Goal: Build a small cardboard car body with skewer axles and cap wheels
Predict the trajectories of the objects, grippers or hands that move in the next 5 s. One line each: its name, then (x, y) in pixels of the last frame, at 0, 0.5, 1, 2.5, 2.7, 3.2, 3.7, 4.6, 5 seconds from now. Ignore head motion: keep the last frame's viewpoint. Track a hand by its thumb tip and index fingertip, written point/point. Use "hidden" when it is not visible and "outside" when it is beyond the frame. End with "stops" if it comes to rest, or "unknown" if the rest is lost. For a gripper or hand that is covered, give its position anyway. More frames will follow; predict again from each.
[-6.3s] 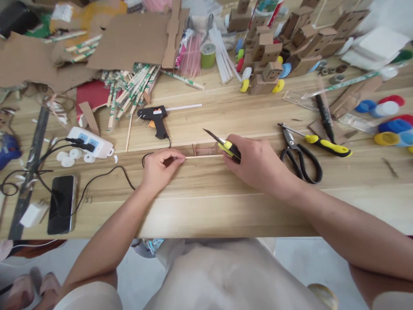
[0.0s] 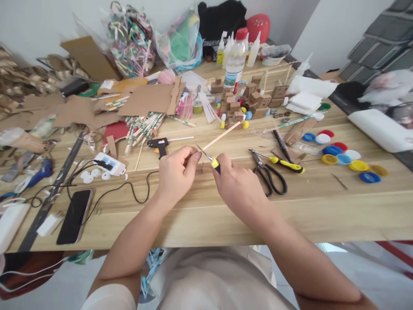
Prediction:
yellow and black utility knife: (217, 167) (220, 168) (223, 168) (252, 172) (252, 167) (267, 172) stops
thin wooden stick: (217, 139) (216, 140) (219, 142) (196, 135) (206, 143) (204, 174) (206, 180) (178, 176) (193, 194)
left hand: (198, 153)/(199, 162) (212, 151)/(201, 167) (209, 155)/(208, 166) (194, 145)/(190, 160) (195, 154)/(199, 162) (196, 174)/(205, 179) (200, 178)/(206, 187) (174, 175)/(182, 179) (190, 191)/(196, 195)
right hand: (214, 169)/(217, 170) (218, 171)/(217, 173) (220, 171)/(220, 173) (245, 172)/(248, 176) (249, 169)/(252, 169) (214, 169)/(207, 176) (216, 177)/(213, 188) (239, 170)/(232, 177) (223, 178)/(218, 183)

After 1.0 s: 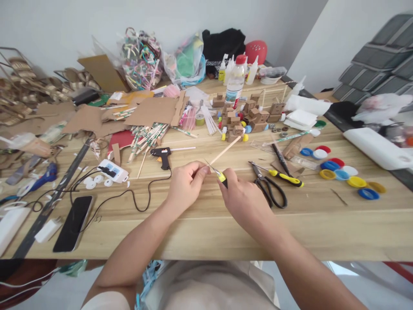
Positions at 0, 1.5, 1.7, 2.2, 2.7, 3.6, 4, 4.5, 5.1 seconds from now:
yellow and black utility knife: (224, 179) (252, 184) (252, 179) (267, 184) stops
thin wooden stick: (220, 154) (198, 147) (208, 155) (205, 184) (207, 190) (180, 185) (194, 204) (214, 203) (208, 198)
short wooden stick piece: hidden hidden hidden hidden hidden hidden (231, 181) (229, 192) (229, 192)
left hand: (211, 166)/(209, 176) (197, 157)/(192, 171) (197, 164)/(200, 173) (198, 184)/(206, 189) (201, 188)/(207, 198) (175, 185)/(183, 188) (190, 201)/(197, 205) (209, 200)/(211, 208) (205, 197)/(211, 199)
right hand: (221, 182)/(221, 184) (245, 183)/(248, 188) (248, 180)/(251, 180) (215, 180)/(207, 186) (216, 187)/(213, 199) (239, 181)/(232, 188) (223, 189)/(219, 193) (221, 200)/(218, 207) (234, 186)/(234, 188)

